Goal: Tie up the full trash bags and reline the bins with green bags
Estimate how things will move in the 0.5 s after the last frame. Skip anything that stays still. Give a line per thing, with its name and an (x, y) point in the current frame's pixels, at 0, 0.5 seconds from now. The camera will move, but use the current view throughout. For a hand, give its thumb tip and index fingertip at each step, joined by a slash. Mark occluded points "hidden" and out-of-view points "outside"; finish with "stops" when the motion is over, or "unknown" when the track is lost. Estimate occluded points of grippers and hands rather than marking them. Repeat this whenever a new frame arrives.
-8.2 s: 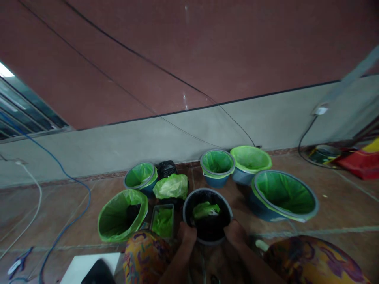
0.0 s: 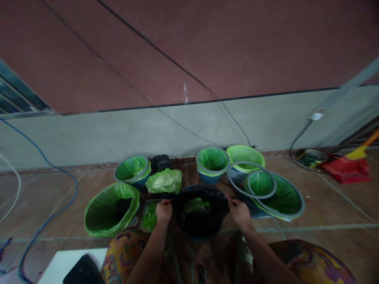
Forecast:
left hand: (170, 206)/(172, 204) (172, 198)/(174, 200)

